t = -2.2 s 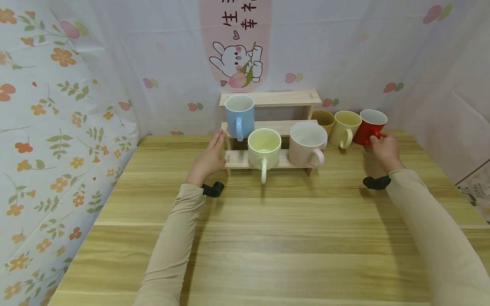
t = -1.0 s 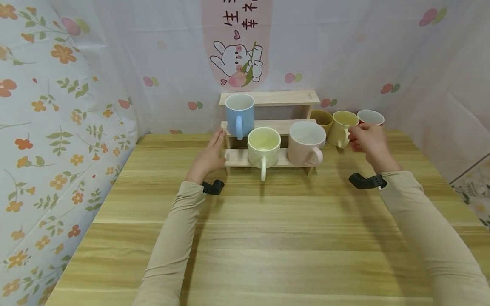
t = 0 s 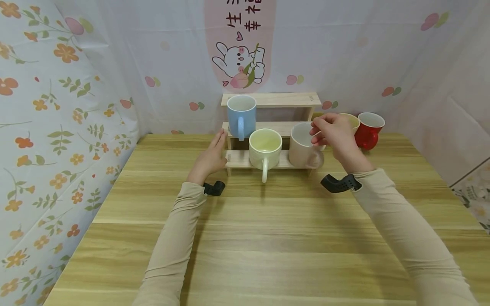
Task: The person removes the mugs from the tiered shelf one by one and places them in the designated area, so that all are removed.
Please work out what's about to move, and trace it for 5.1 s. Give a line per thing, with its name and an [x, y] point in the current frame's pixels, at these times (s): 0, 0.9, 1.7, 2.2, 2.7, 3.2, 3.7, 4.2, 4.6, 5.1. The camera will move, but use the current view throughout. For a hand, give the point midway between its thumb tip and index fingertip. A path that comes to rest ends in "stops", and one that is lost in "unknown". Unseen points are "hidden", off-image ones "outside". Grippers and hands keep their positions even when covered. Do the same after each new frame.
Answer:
light blue mug: [242, 116] [242, 116] [242, 116] [242, 116] [243, 115] [241, 109] [252, 103] [277, 102] [304, 102] [336, 106]
right hand: [317, 122] [262, 125] [242, 124] [239, 127] [242, 128] [245, 124] [258, 119] [285, 119] [313, 119] [344, 124]

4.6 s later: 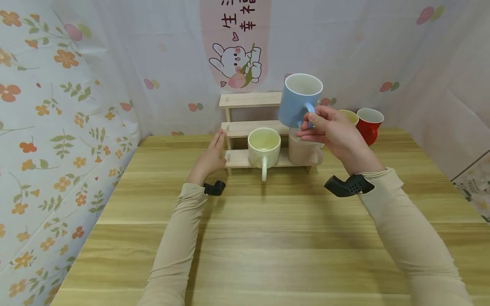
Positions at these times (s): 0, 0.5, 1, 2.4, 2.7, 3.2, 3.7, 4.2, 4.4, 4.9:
light blue mug: [299, 100] [330, 103] [350, 115] [332, 146] [331, 144] [331, 140] [329, 140] stops
right hand: [308, 117] [339, 121] [356, 130] [338, 158] [334, 158] [334, 155] [334, 154] [346, 151] [348, 149] [332, 151]

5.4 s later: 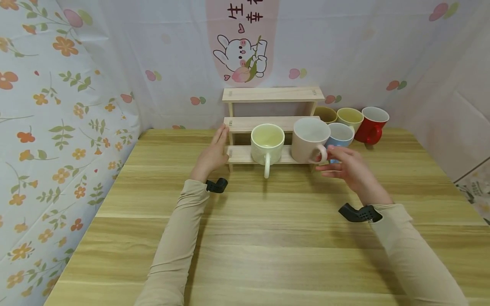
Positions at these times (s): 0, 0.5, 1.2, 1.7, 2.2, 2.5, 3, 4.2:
large pale pink mug: [309, 140] [309, 141] [310, 141] [322, 143] [340, 146] [360, 148] [372, 152] [369, 145]
right hand: [328, 150] [320, 151] [323, 153] [336, 157] [359, 163] [378, 165] [388, 167] [377, 155]

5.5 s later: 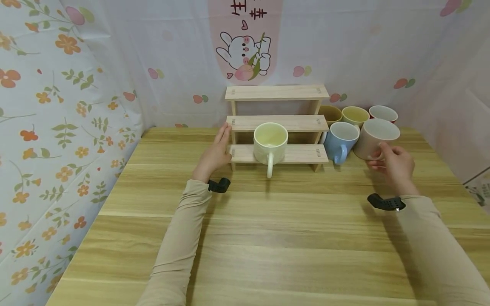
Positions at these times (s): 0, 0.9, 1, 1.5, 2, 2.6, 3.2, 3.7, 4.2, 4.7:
wide cream mug: [270, 143] [270, 143] [270, 143] [270, 143] [270, 143] [271, 143] [271, 144] [274, 146] [284, 148] [304, 148]
right hand: [385, 147] [369, 158] [361, 161] [326, 167] [295, 167] [269, 168] [271, 170] [281, 172] [292, 175] [314, 176]

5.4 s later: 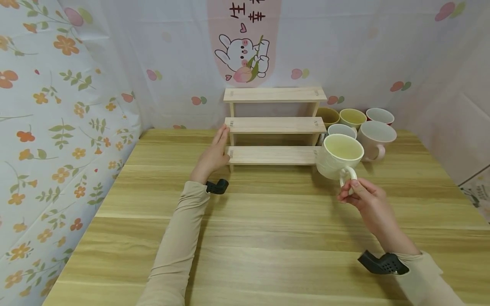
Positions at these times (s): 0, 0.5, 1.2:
wide cream mug: [339, 157] [359, 162] [361, 165]
right hand: [352, 186] [373, 191] [373, 188]

